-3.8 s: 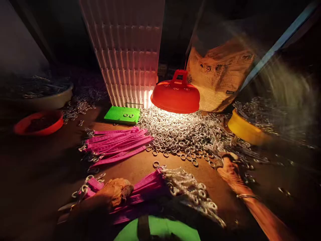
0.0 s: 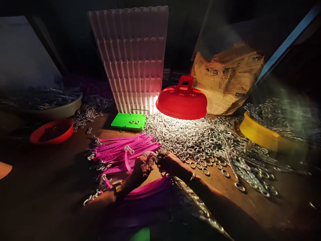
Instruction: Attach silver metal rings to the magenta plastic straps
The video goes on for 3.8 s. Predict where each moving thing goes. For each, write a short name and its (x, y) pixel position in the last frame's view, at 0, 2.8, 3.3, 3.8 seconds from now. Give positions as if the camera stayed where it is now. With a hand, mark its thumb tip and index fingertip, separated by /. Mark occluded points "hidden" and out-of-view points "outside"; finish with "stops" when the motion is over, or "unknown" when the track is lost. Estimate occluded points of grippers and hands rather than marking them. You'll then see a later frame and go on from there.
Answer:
silver ring with clear tab: (157, 156) hidden (159, 193) (161, 194)

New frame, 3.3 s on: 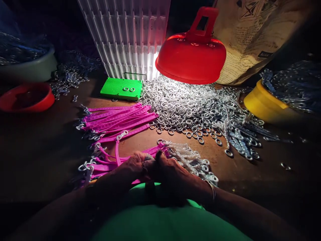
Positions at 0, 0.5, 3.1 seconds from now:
left hand: (163, 163)/(153, 172) (158, 158)/(155, 166) (148, 139)/(143, 140)
right hand: (158, 173)/(154, 169) (155, 169)/(157, 163) (149, 128)/(146, 133)

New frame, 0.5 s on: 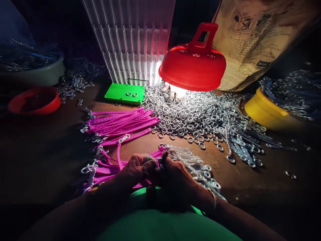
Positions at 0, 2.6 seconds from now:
left hand: (160, 162)/(157, 170) (150, 143)/(145, 143)
right hand: (157, 173)/(159, 167) (151, 132)/(148, 137)

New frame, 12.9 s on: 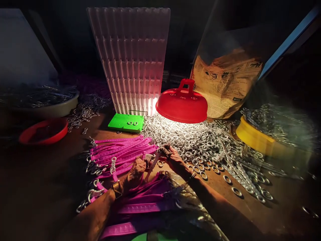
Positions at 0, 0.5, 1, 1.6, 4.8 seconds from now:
magenta plastic strap: hidden (145, 155) (147, 157) (144, 151) (152, 165)
silver ring with clear tab: (160, 154) (156, 155) (153, 156) (151, 147) (158, 160)

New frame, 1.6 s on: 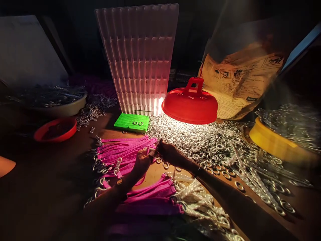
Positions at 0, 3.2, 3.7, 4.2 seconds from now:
magenta plastic strap: (149, 153) (158, 167) (158, 163) (165, 223)
silver ring with clear tab: (156, 149) (164, 162) (164, 162) (173, 238)
left hand: (157, 152)/(153, 157) (166, 171)/(161, 178) (164, 165)/(159, 173) (173, 233)/outside
right hand: (157, 148)/(159, 152) (162, 164)/(166, 170) (161, 169)/(161, 167) outside/(169, 228)

